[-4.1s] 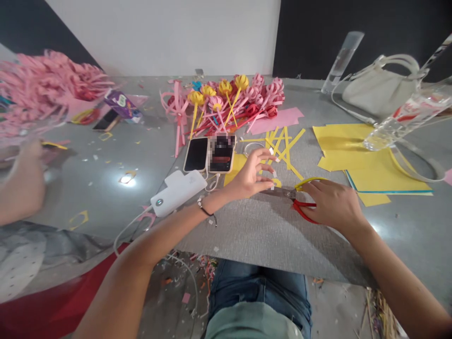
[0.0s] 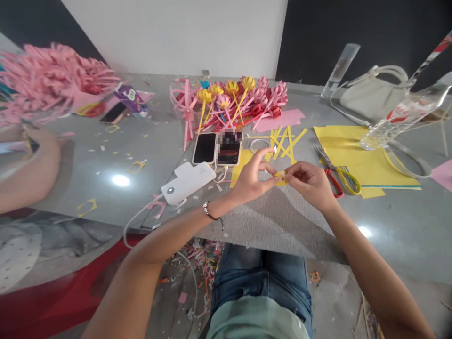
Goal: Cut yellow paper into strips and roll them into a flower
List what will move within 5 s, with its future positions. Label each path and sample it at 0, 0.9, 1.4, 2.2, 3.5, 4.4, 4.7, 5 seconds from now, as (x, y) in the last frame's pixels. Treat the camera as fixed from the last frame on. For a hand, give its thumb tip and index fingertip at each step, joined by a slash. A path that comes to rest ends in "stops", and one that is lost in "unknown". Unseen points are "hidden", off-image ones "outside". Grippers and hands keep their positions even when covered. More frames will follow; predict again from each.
right hand: (284, 176)/(287, 178) (284, 177)/(289, 179) (283, 178)/(287, 181) (281, 175)/(284, 179) (281, 174)/(286, 178) (279, 177)/(294, 171) (281, 176)/(296, 170) (295, 170)/(293, 166)

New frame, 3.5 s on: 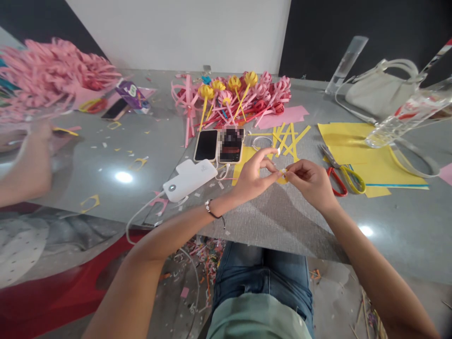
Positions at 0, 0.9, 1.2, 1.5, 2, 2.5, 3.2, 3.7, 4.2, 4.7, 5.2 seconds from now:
small yellow paper disc: (281, 180) (281, 180) (281, 180) (281, 180) (281, 180) (284, 174) (285, 178) (284, 174) (283, 166) stops
left hand: (282, 174)/(279, 152) (284, 169)/(273, 150) (286, 174)/(275, 150) (289, 183)/(284, 155) (291, 185)/(288, 156) (285, 171)/(276, 154) (286, 178)/(281, 162) (283, 177)/(279, 157) (282, 168)/(277, 153) stops
right hand: (284, 172)/(289, 176) (283, 175)/(298, 169) (285, 174)/(300, 168) (299, 168)/(297, 164) (292, 171)/(295, 176) (291, 173)/(298, 167) (288, 175)/(299, 161) (288, 174)/(294, 165) (284, 174)/(284, 174) stops

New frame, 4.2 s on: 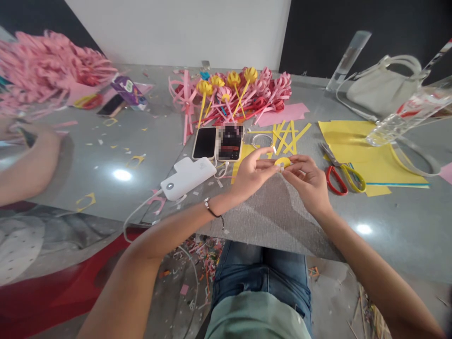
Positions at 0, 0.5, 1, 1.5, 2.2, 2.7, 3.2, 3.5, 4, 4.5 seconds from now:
left hand: (282, 166)/(277, 151) (283, 169)/(278, 152) (283, 169)/(278, 153) (283, 174)/(279, 153) (286, 173)/(280, 153) (286, 174)/(280, 153) (282, 171)/(274, 152) (281, 170)/(273, 152) (284, 170)/(276, 153) (285, 176)/(280, 150)

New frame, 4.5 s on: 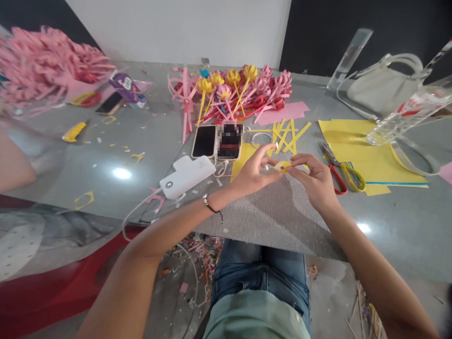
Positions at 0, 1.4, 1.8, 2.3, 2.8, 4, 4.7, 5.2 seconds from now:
small yellow paper disc: (282, 167) (281, 169) (282, 174) (283, 175) (282, 175) (284, 167) (274, 160) (275, 162)
left hand: (284, 175)/(280, 148) (287, 175)/(284, 173) (287, 171)/(282, 177) (287, 174)/(284, 178) (284, 176)/(282, 178) (282, 163)/(276, 173) (274, 159)/(271, 168) (274, 160)/(269, 169)
right hand: (287, 170)/(291, 170) (285, 171)/(288, 174) (285, 172)/(286, 174) (285, 172)/(286, 175) (284, 173)/(286, 176) (284, 173)/(289, 170) (290, 171)/(288, 168) (285, 174)/(286, 178)

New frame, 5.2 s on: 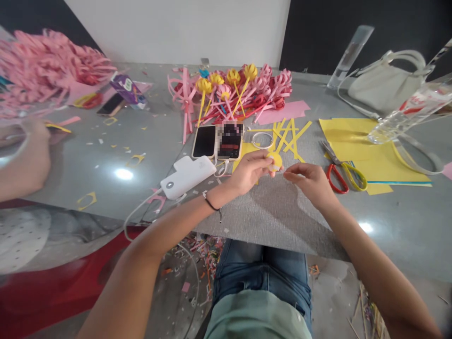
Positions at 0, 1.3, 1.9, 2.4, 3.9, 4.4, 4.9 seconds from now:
small yellow paper disc: (275, 161) (281, 169) (282, 174) (282, 175) (281, 171) stops
left hand: (274, 159)/(269, 168) (281, 169)/(273, 181) (284, 176)/(284, 182) (285, 176)/(285, 183) (283, 171)/(274, 183) (287, 171)/(268, 178) (288, 169)/(270, 178)

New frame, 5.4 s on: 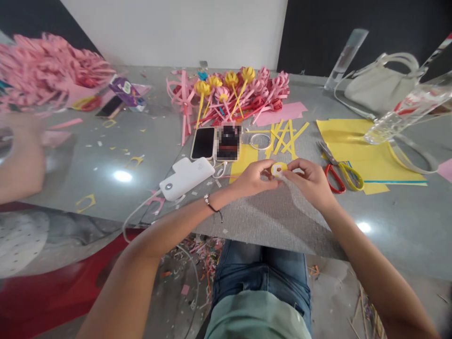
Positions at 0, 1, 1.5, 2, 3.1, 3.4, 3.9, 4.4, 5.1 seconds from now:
scissors with red and yellow handles: (337, 167) (337, 167) (337, 167) (337, 167) (337, 167) (337, 167) (337, 167) (338, 166) (303, 170)
small yellow paper disc: (279, 169) (246, 138) (249, 138) (252, 141) hidden hidden (273, 165) (273, 158) (272, 158)
thin white tape roll: (260, 141) (260, 141) (266, 141) (257, 137) (279, 157) (277, 158) (270, 150) stops
left hand: (286, 182)/(275, 178) (252, 139)/(251, 145) (255, 140)/(254, 142) (260, 143)/(259, 145) (285, 182)/(286, 185) (283, 178)/(284, 180) (278, 167)/(280, 169) (278, 160)/(270, 167) (274, 161)/(275, 158)

